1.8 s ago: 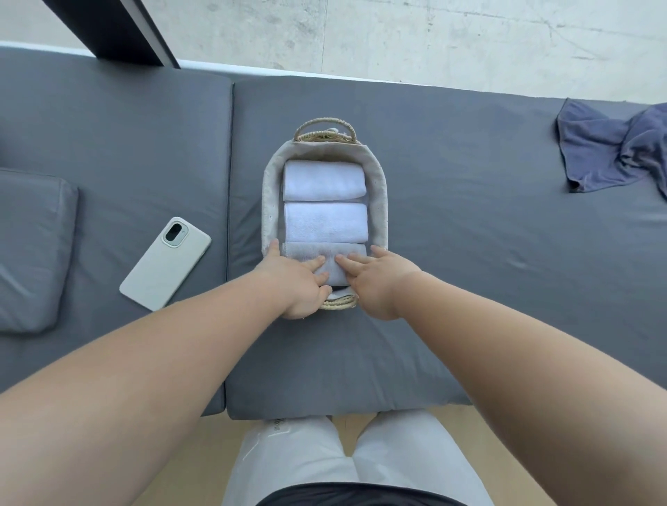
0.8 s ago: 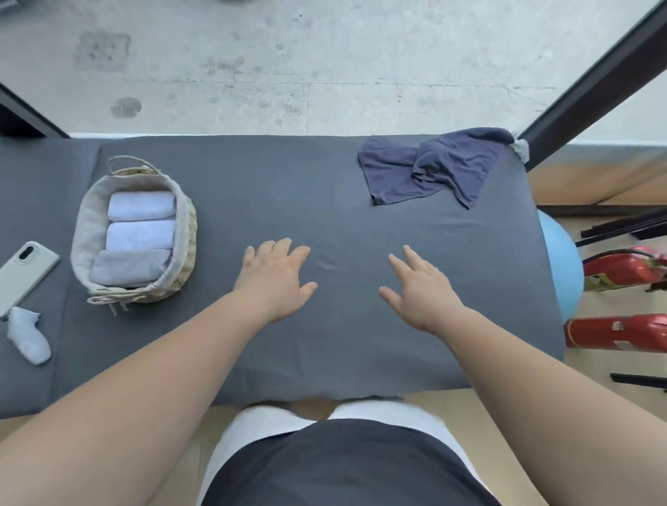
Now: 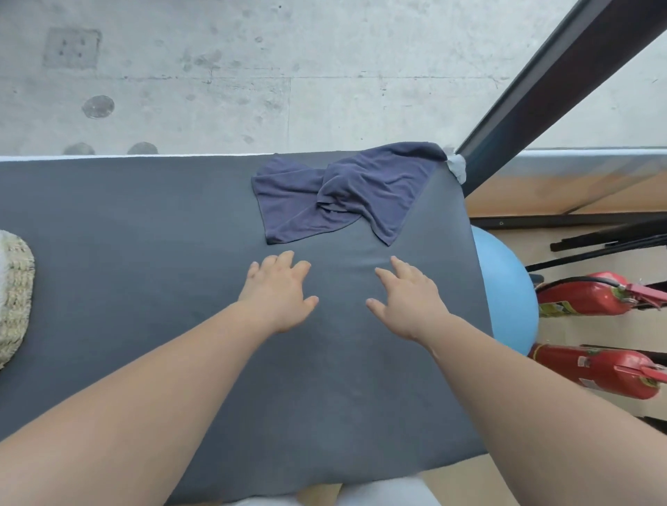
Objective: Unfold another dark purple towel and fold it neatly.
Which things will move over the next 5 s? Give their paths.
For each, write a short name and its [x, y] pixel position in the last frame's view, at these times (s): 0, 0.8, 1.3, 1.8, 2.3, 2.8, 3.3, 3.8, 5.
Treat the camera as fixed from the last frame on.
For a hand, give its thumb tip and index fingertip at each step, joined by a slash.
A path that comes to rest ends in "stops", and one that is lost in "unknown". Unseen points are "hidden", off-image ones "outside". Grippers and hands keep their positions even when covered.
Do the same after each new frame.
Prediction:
dark purple towel: [344, 191] [349, 201] [351, 323] outside outside [335, 426] [319, 347] [308, 350] [308, 337]
left hand: [317, 294]/[305, 265] [331, 266]/[313, 259] [255, 384]/[269, 376] outside [178, 499]/outside [238, 367]/[230, 374] [234, 284]/[221, 268] [335, 350]/[319, 316] [187, 412]/[158, 419]
right hand: [368, 298]/[380, 268] [384, 269]/[394, 265] [418, 387]/[420, 373] outside [485, 471]/[479, 492] [438, 355]/[434, 364] [431, 269]/[429, 254] [358, 337]/[374, 301] [153, 362]/[159, 329]

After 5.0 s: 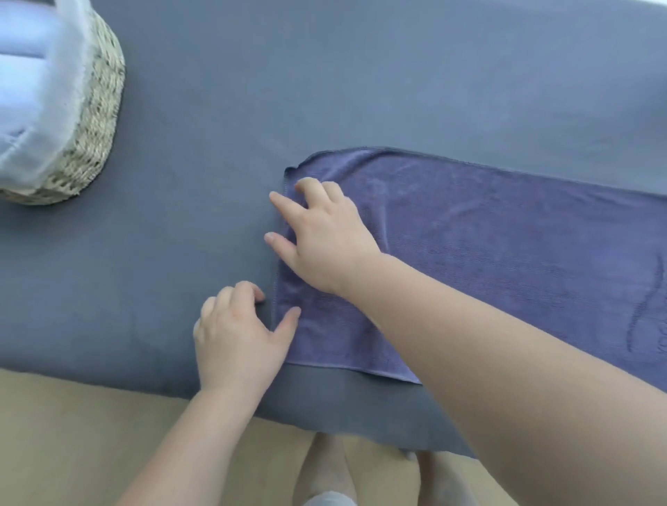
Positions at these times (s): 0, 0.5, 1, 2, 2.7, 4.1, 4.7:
dark purple towel: [490, 256] [465, 254] [469, 269] [600, 295] [625, 298] [628, 290] [597, 288]
left hand: [295, 312]/[260, 310] [270, 319]/[255, 331] [284, 322]/[272, 327] outside outside outside [608, 270]/[572, 188]
right hand: [269, 231]/[277, 192] [273, 196]/[297, 165] [314, 162]/[317, 150] outside outside outside [630, 261]/outside

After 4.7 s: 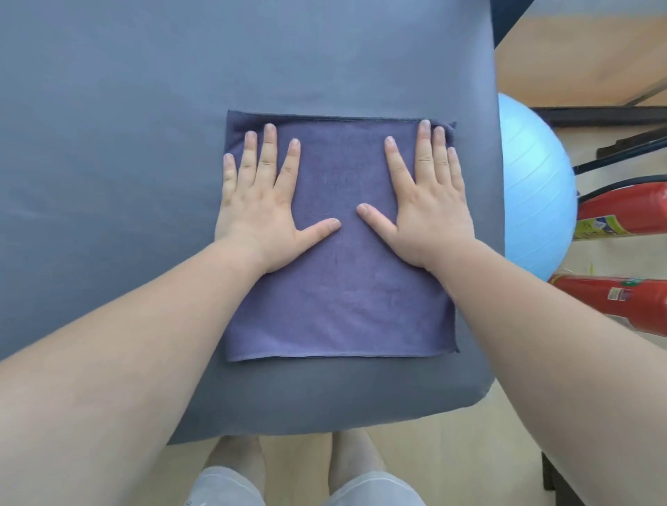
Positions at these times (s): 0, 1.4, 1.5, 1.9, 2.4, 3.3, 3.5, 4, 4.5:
dark purple towel: [342, 238] [330, 208] [327, 224] [328, 252] [326, 258] [331, 261] [326, 260] [324, 261] [333, 263]
left hand: [336, 218]/[290, 139] [228, 87]/[244, 74] [226, 132]/[242, 124] [208, 271]/[222, 265] [212, 305]/[226, 303] [295, 269]/[268, 213] [299, 269]/[239, 198] [280, 258]/[231, 193] [233, 239]/[222, 232]
right hand: [364, 204]/[396, 140] [431, 114]/[419, 105] [434, 153]/[419, 146] [437, 276]/[420, 277] [443, 309]/[431, 306] [306, 263]/[321, 211] [332, 264]/[373, 206] [352, 257]/[406, 202] [294, 259]/[339, 201]

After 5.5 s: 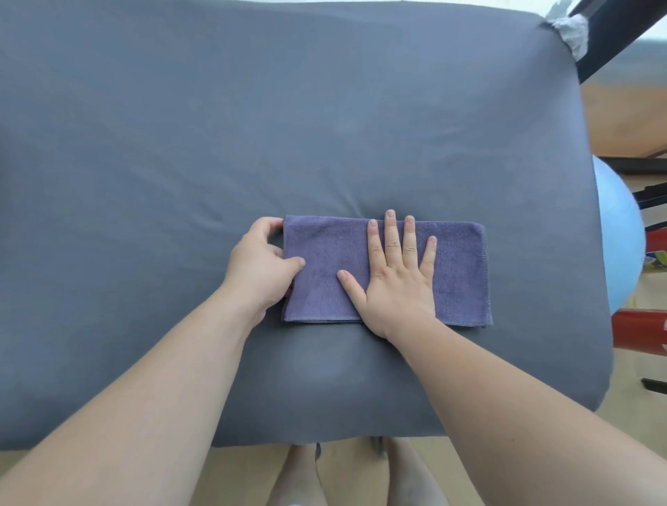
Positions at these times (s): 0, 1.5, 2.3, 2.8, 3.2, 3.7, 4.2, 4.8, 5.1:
dark purple towel: [386, 271] [448, 267] [446, 272] [444, 273] [436, 282] [420, 318] [411, 304] [404, 253] [398, 262]
left hand: [297, 261]/[291, 228] [449, 277]/[426, 244] [505, 318]/[453, 235] [490, 310]/[421, 231] [461, 306]/[407, 228] [405, 329]/[376, 260] [388, 286]/[382, 260] [376, 267]/[373, 225] [379, 316]/[367, 256]
right hand: [343, 266]/[378, 220] [476, 263]/[450, 267] [484, 291]/[486, 279] [457, 277]/[452, 228] [453, 294]/[462, 248] [441, 311]/[450, 256] [444, 305]/[442, 269] [423, 283]/[424, 227] [406, 325]/[421, 260]

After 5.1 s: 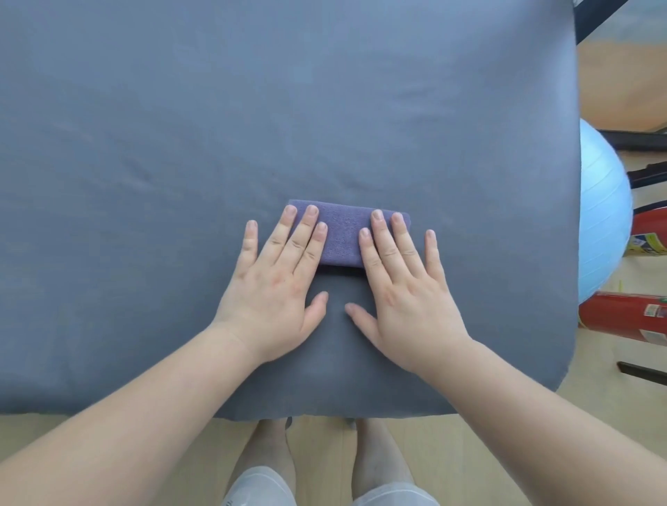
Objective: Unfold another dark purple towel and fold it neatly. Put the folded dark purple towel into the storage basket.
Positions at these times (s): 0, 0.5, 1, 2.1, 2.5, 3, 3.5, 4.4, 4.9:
dark purple towel: [346, 235] [351, 234] [352, 233] [351, 278] hidden hidden hidden outside outside
left hand: [321, 293]/[313, 227] [351, 223]/[339, 168] [350, 227]/[333, 179] [334, 298]/[311, 277] unknown
right hand: [351, 303]/[371, 233] [352, 291]/[373, 226] [357, 213]/[382, 168] [390, 284]/[375, 218] unknown

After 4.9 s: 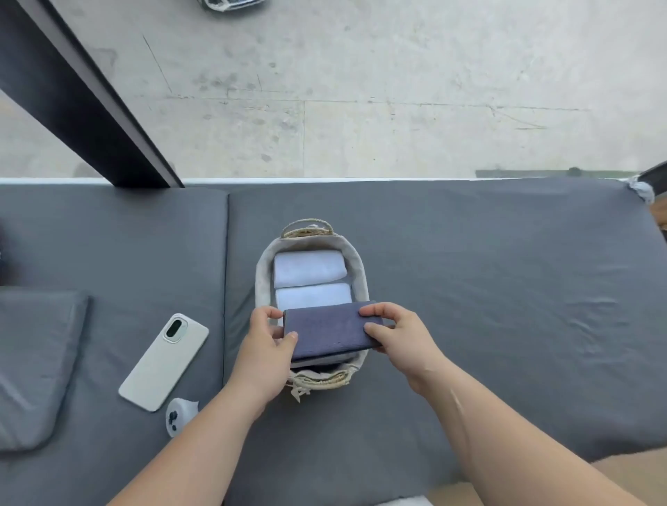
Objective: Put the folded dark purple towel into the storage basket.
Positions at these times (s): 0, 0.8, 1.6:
dark purple towel: [329, 331] [314, 299] [312, 298]
left hand: [291, 329]/[283, 314] [281, 318]/[281, 302] [304, 339]/[300, 305]
right hand: [369, 328]/[359, 317] [342, 308]/[334, 295] [343, 343]/[328, 301]

